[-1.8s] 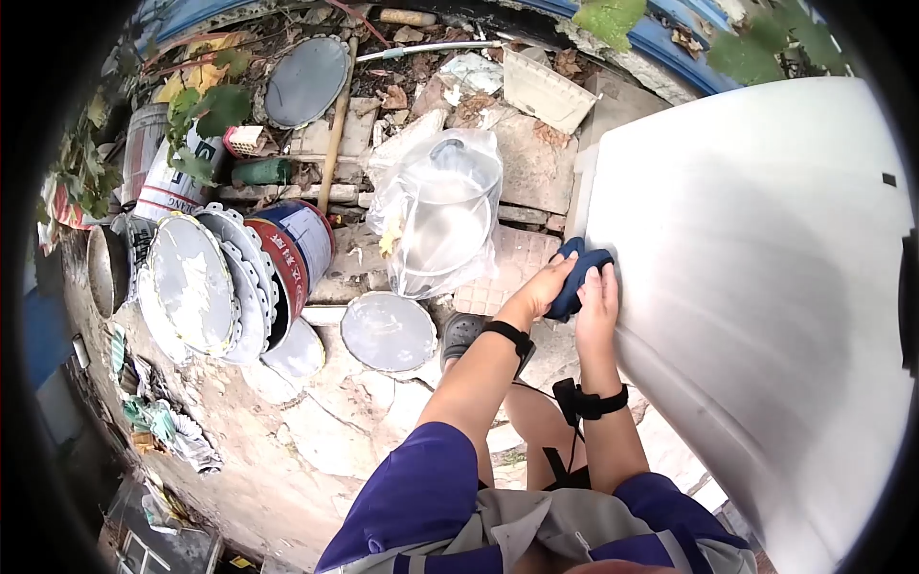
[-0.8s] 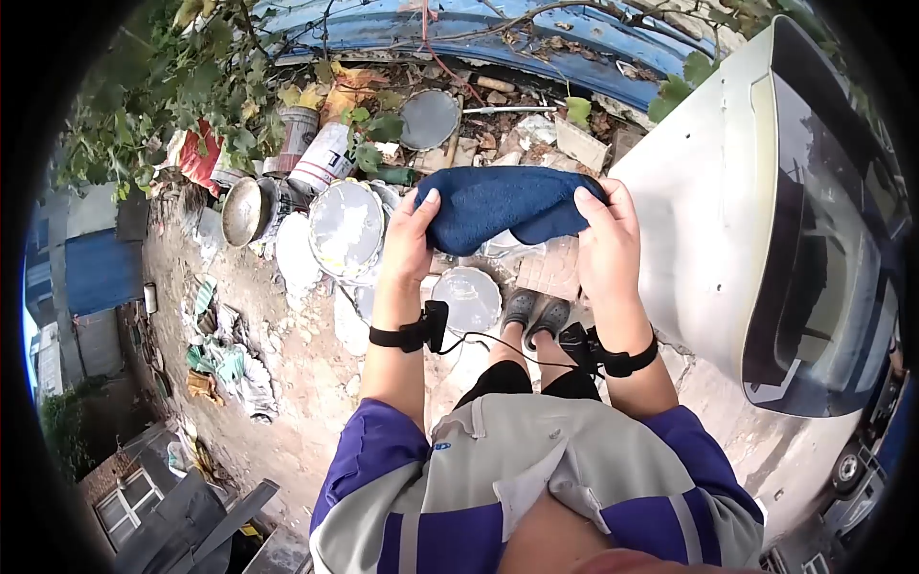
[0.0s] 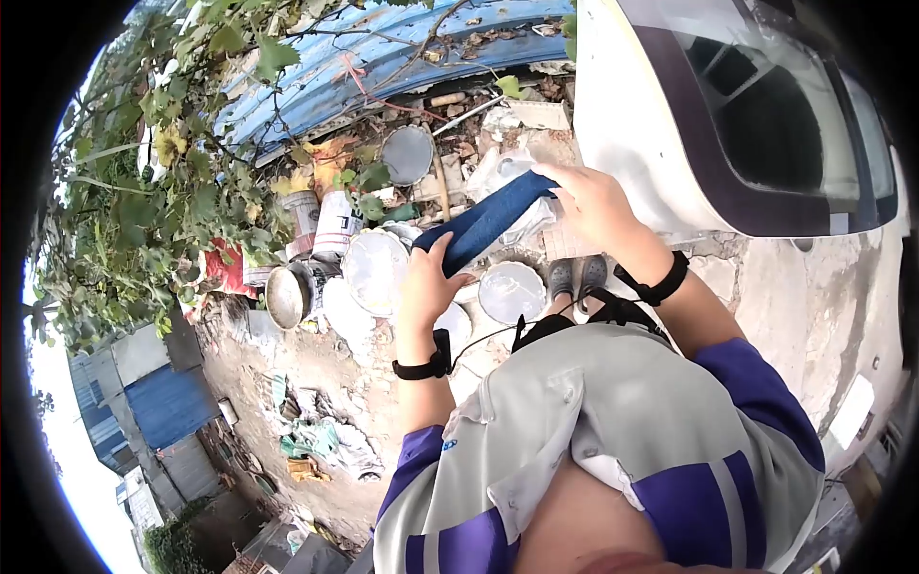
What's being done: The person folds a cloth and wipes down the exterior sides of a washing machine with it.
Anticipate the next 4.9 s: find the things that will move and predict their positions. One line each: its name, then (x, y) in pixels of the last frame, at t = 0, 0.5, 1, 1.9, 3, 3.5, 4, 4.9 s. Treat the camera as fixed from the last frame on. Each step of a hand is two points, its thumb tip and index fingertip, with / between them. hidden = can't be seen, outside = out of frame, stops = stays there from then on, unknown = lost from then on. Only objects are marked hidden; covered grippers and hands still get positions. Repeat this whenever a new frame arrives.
blue and gray cleaning cloth: (485, 220) (585, 218) (704, 235) (769, 250) (740, 232) (717, 205) (734, 235) (709, 224)
left hand: (464, 276)/(447, 236) (524, 193)/(535, 190) (662, 235)/(666, 217) (726, 262)/(735, 250) (692, 252)/(706, 242) (658, 231)/(669, 221) (715, 255)/(729, 245) (687, 236)/(685, 230)
right hand: (558, 191)/(538, 171) (650, 233)/(651, 222) (705, 262)/(737, 253) (792, 249)/(799, 246) (749, 246)/(764, 236) (726, 224)/(752, 215) (757, 225)/(755, 229) (736, 248)/(749, 241)

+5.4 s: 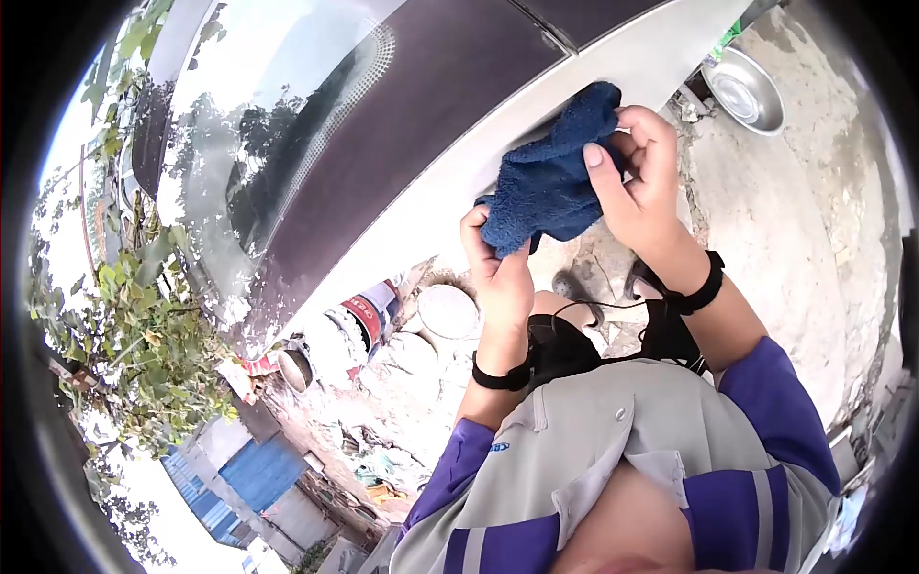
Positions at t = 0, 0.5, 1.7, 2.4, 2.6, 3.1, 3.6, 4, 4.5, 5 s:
blue and gray cleaning cloth: (551, 175) (462, 231) (525, 169) (483, 234) (428, 256) (465, 244) (434, 258) (486, 230) (461, 246) (511, 214)
left hand: (524, 230)/(489, 206) (485, 269)/(455, 279) (559, 208)/(545, 202) (511, 234)/(490, 241) (453, 259)/(430, 281) (489, 243)/(469, 247) (458, 254)/(437, 278) (504, 223)/(487, 234) (474, 238)/(471, 240) (525, 205)/(523, 205)
right hand: (590, 150)/(614, 112) (486, 237)/(457, 236) (522, 171)/(524, 152) (495, 230)/(478, 232) (449, 245)/(426, 241) (483, 246)/(469, 245) (453, 252)/(428, 246) (500, 232)/(484, 230) (475, 253)/(465, 250) (523, 227)/(512, 225)

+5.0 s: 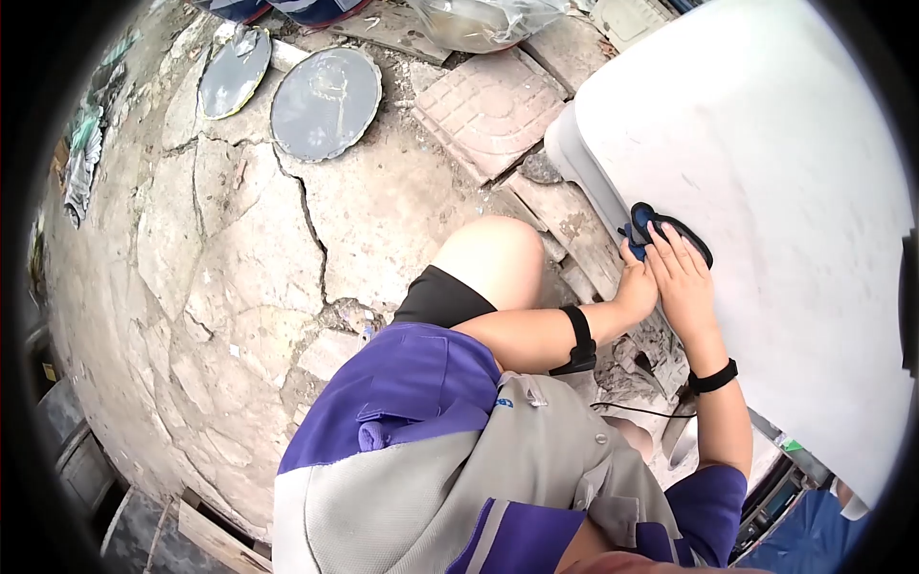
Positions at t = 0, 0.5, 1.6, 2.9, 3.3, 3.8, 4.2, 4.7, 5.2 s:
blue and gray cleaning cloth: (646, 230) (574, 121) (619, 209) (645, 306) (633, 282) (568, 182) (591, 214) (544, 179) (561, 173)
left hand: (653, 253)/(629, 237) (574, 149)/(559, 142) (609, 191)/(598, 183) (650, 289)/(649, 291) (631, 256)/(632, 256) (567, 151)/(561, 155) (584, 181)/(587, 180) (545, 143)/(544, 148) (552, 127)/(551, 125)
right hand: (656, 268)/(652, 245) (590, 172)/(579, 139) (596, 254)/(623, 225) (657, 310)/(653, 308) (644, 292)/(644, 285) (574, 202)/(570, 194) (600, 231)/(594, 230) (559, 208)/(557, 211) (590, 191)/(587, 195)

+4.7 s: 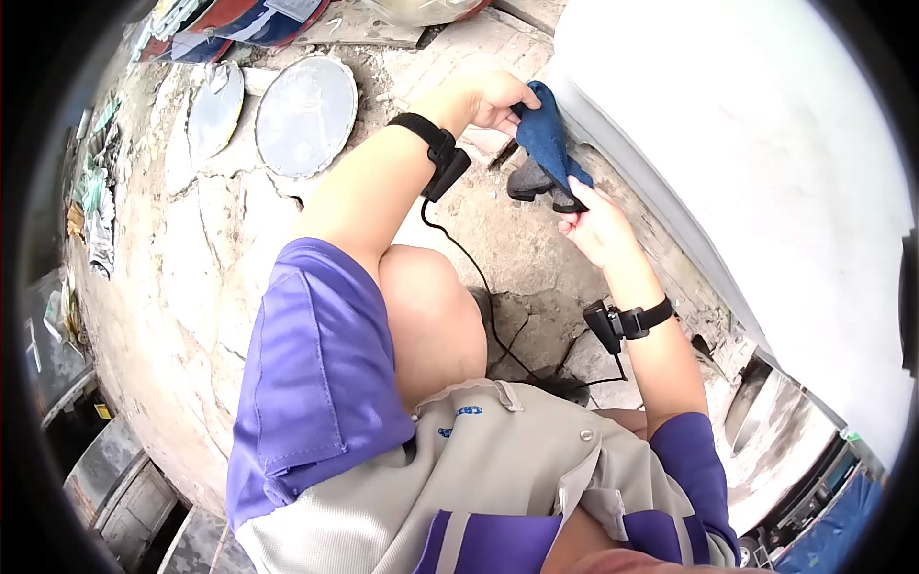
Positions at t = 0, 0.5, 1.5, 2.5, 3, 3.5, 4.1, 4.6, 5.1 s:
blue and gray cleaning cloth: (546, 146) (565, 134) (611, 174) (672, 249) (669, 247) (692, 298) (743, 347) (684, 263) (734, 341)
left hand: (538, 103)/(540, 109) (543, 82)/(544, 81) (576, 125)/(577, 128) (639, 209)/(640, 215) (654, 226)/(656, 230) (694, 321)/(686, 321) (740, 335)/(735, 338) (669, 280)/(663, 268) (721, 348)/(714, 341)
right hand: (570, 179)/(568, 182) (605, 151)/(602, 157) (666, 207)/(654, 194) (708, 292)/(701, 274) (690, 258)/(687, 243) (710, 283)/(698, 275) (757, 363)/(757, 359) (694, 265)/(692, 258) (754, 338)/(751, 333)

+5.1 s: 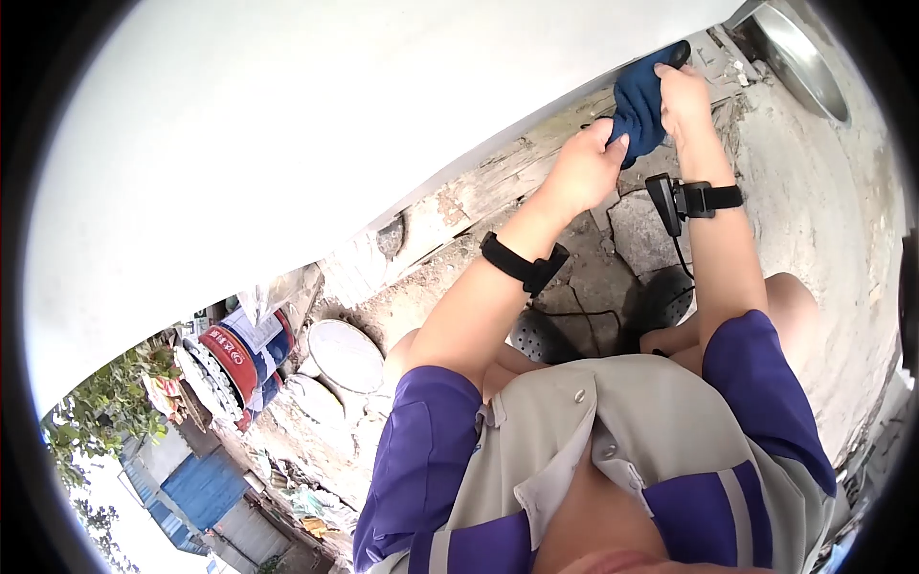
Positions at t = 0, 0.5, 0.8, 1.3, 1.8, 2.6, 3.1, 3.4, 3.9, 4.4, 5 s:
blue and gray cleaning cloth: (640, 103) (413, 275) (470, 230) (369, 273) (539, 207) (582, 203) (601, 180) (618, 168) (607, 159) (493, 178) (550, 141)
left hand: (624, 142)/(618, 143) (406, 293)/(410, 286) (422, 264)/(425, 263) (348, 307)/(346, 298) (466, 232)/(474, 218) (564, 215)/(587, 197) (507, 211)/(526, 190) (587, 215)/(568, 166) (565, 196)/(566, 166) (449, 191)/(450, 187) (533, 141)/(526, 124)
right hand: (656, 60)/(650, 60) (407, 250)/(401, 248) (507, 188)/(497, 180) (395, 264)/(381, 257) (598, 186)/(579, 167) (613, 228)/(595, 165) (691, 141)/(660, 115) (682, 115)/(648, 106) (664, 95)/(648, 98) (515, 136)/(508, 125) (566, 114)/(554, 112)

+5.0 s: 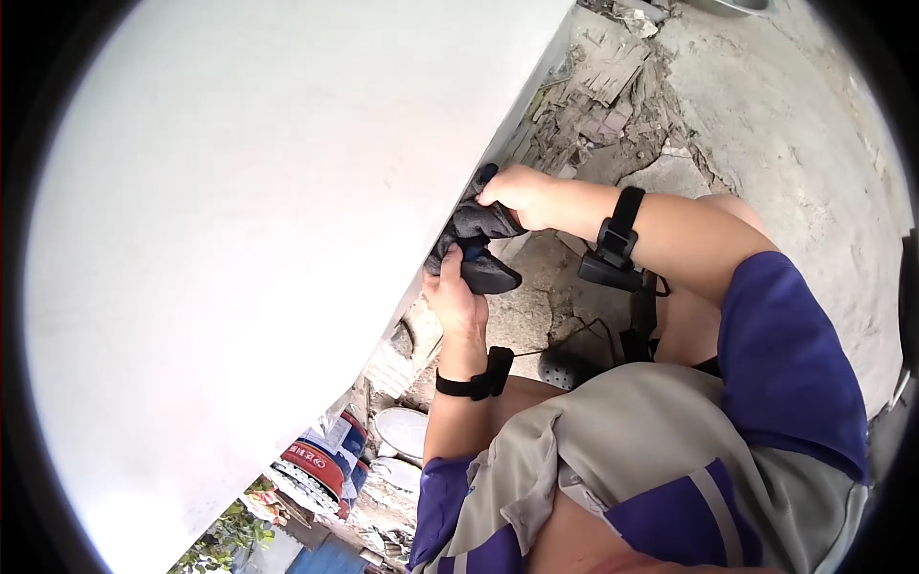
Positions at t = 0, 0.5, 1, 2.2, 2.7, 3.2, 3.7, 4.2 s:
blue and gray cleaning cloth: (474, 234) (562, 90) (475, 235) (548, 32) (530, 95) (567, 41) (540, 40) (531, 132)
left hand: (456, 247)/(446, 231) (552, 106)/(546, 91) (464, 261)/(448, 234) (567, 54)/(541, 49) (540, 115)/(526, 97) (589, 63)/(562, 45) (563, 68)/(531, 52) (519, 185)/(506, 164)
right hand: (477, 200)/(470, 199) (565, 42)/(563, 40) (460, 187)/(484, 170) outside (525, 49)/(524, 24) (559, 1)/outside (532, 19)/outside (551, 68)/(546, 61)

